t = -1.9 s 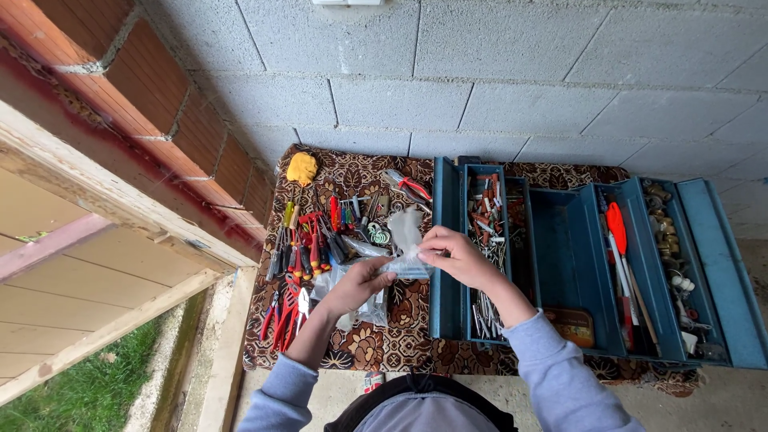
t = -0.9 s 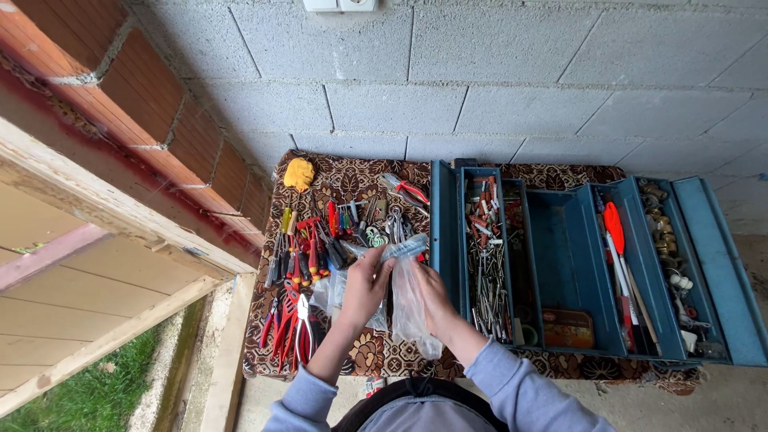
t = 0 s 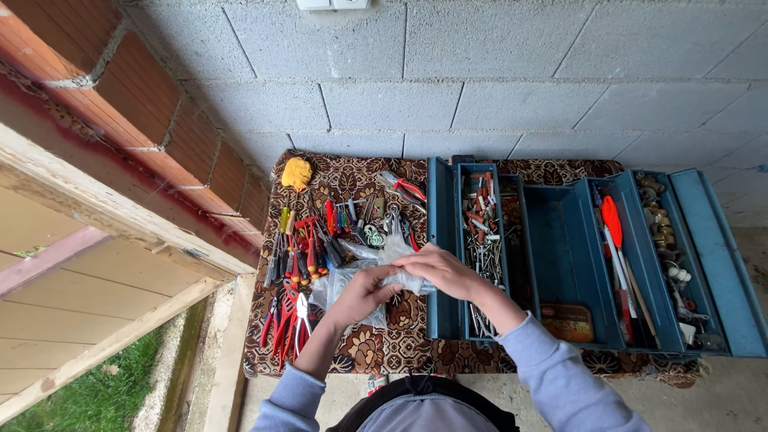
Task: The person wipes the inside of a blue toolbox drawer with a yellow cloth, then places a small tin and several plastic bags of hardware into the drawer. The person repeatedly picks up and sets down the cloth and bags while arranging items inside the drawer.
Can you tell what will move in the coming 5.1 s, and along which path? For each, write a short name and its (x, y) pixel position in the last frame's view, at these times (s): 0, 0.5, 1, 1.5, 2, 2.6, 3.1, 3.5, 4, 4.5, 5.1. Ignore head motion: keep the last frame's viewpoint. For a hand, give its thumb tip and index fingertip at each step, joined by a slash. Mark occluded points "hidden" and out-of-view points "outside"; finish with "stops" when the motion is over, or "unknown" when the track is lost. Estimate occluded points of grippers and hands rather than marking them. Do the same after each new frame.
clear plastic bag of long bolts: (402, 264) (424, 263) (415, 254) (433, 256) (477, 262) (553, 286) hidden hidden hidden hidden hidden
left hand: (402, 289)/(404, 282) (402, 263)/(413, 264) (405, 261)/(401, 252) (426, 285)/(434, 284) (467, 301)/(470, 301) (497, 313)/(497, 312) (501, 310)/(505, 311) (487, 312)/(492, 314) (465, 315)/(469, 316) (409, 313)/(416, 311) (337, 302)/(336, 296)
right hand: (411, 262)/(398, 262) (408, 272)/(403, 274) (412, 274)/(407, 289) (428, 265)/(423, 276) (452, 265)/(451, 269) (542, 289)/(547, 283) (516, 321)/(518, 320) (529, 327)/(525, 320) (528, 307)/(530, 311) (504, 279)/(499, 275) (400, 291)/(395, 289)

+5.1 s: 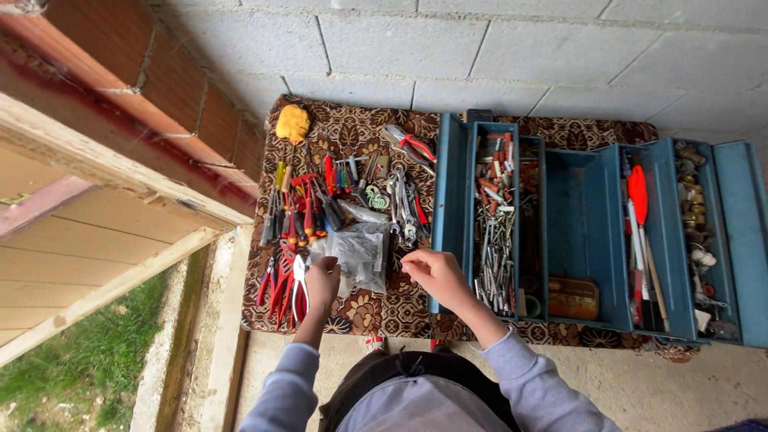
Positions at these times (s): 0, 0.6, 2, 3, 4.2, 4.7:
small flat whitish packet: (344, 286) (340, 279) (434, 259) (587, 266) hidden hidden
left hand: (340, 267)/(339, 261) (341, 287)/(331, 273) (434, 258)/(420, 258) (526, 271)/(522, 266) (523, 281)/(522, 277) (510, 283)/(507, 278)
right hand: (408, 268)/(403, 266) (393, 275)/(387, 273) (439, 263)/(457, 240) (577, 274)/(582, 269) (533, 282)/(532, 273) (525, 281)/(529, 267)

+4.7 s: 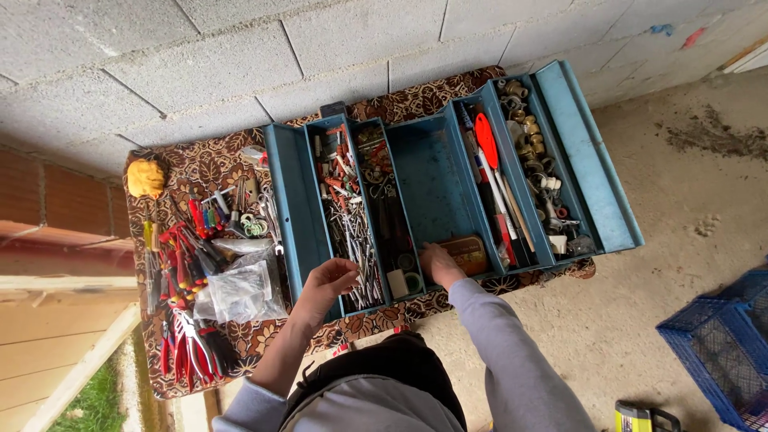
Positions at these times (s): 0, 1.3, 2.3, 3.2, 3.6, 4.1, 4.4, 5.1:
small clear bag of screws: (244, 289) (244, 289) (252, 280) (241, 260) (285, 247) (335, 246) (311, 253) (282, 251)
left hand: (358, 274)/(358, 269) (240, 299)/(230, 293) (244, 277)/(240, 277) (229, 275)/(218, 268) (272, 256)/(275, 243) (327, 248)/(325, 239) (307, 234)/(318, 234) (283, 247)/(289, 236)
right hand: (414, 255)/(419, 239) (256, 304)/(251, 303) (269, 307)/(262, 307) (254, 269)/(251, 252) (289, 250)/(293, 222) (336, 237)/(338, 225) (310, 240)/(313, 232) (327, 273)/(323, 268)

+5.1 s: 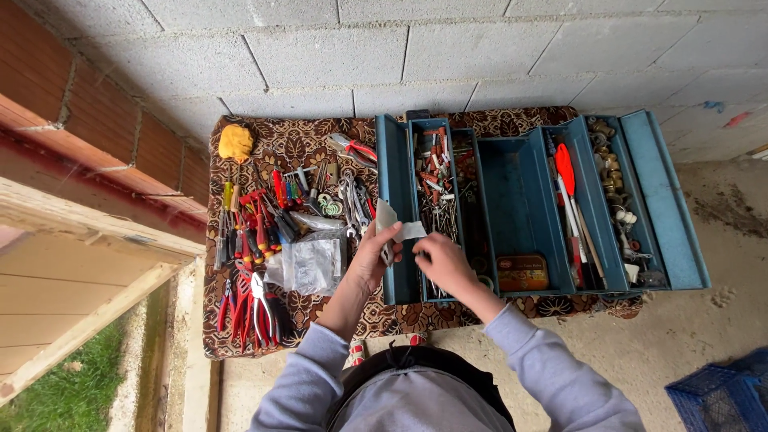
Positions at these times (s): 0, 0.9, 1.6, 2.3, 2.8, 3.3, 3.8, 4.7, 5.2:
small clear bag of screws: (390, 228) (384, 231) (386, 228) (387, 227) (396, 228) (412, 227) (428, 234) (482, 233) (528, 248)
left hand: (401, 223)/(392, 217) (379, 220)/(384, 222) (375, 214)/(381, 215) (372, 215)/(380, 220) (372, 214)/(399, 216) (423, 244)/(415, 217) (430, 239)/(430, 222) (484, 234)/(474, 225) (518, 231)/(506, 227)
right hand: (418, 259)/(415, 253) (410, 277)/(406, 262) (396, 253)/(398, 244) (393, 258)/(388, 248) (404, 250)/(397, 247) (418, 246)/(422, 236) (445, 247)/(436, 226) (480, 263)/(489, 245) (523, 259)/(536, 241)

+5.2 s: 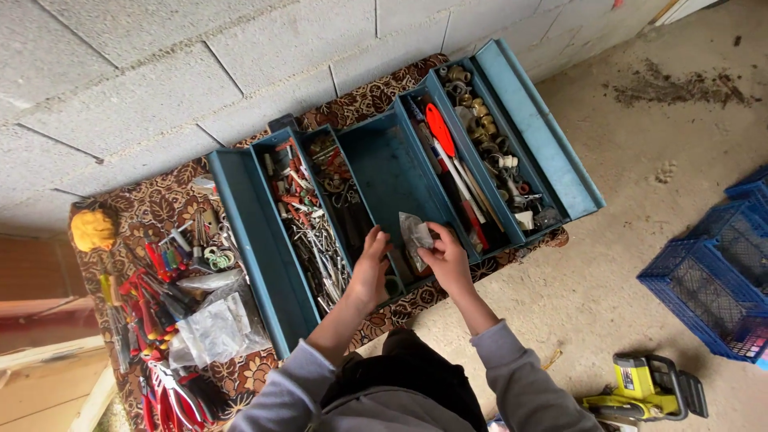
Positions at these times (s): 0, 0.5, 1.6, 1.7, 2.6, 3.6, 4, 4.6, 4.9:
square plastic bag of dark hardware: (218, 329) (218, 329) (218, 329) (218, 329) (226, 323) (175, 342) (210, 315) (347, 255) (397, 233)
left hand: (381, 234)/(380, 227) (360, 242)/(368, 238) (300, 319)/(304, 302) (275, 340)/(279, 321) (208, 341)/(197, 332) (152, 356)/(155, 356) (182, 334)/(183, 326) (326, 259)/(327, 254) (375, 231)/(379, 226)
right hand: (414, 249)/(424, 224) (406, 268)/(403, 247) (328, 278)/(326, 269) (293, 298)/(289, 290) (237, 332)/(251, 308) (206, 341)/(200, 335) (234, 324)/(232, 310) (369, 248)/(370, 228) (407, 238)/(402, 213)

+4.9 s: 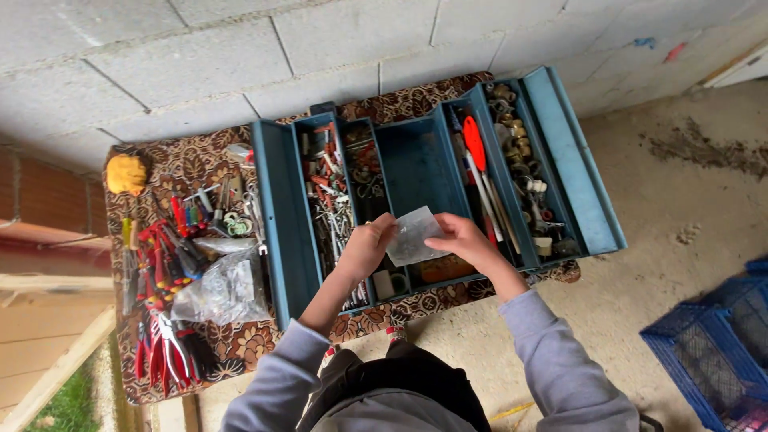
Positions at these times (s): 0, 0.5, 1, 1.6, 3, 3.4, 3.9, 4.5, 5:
square plastic bag of dark hardware: (414, 236) (435, 242) (431, 268) (435, 276) (442, 256) stops
left hand: (393, 229)/(397, 225) (414, 232)/(425, 221) (420, 251)/(430, 245) (431, 253)/(435, 246) (328, 284)/(328, 277) (213, 324)/(213, 314) (199, 326)/(201, 317) (179, 325)/(184, 318) (188, 318)/(192, 311)
right hand: (422, 243)/(423, 218) (458, 237)/(455, 208) (445, 242)/(446, 246) (439, 257)/(442, 242) (332, 276)/(325, 265) (234, 308)/(231, 299) (226, 251)/(233, 244) stops

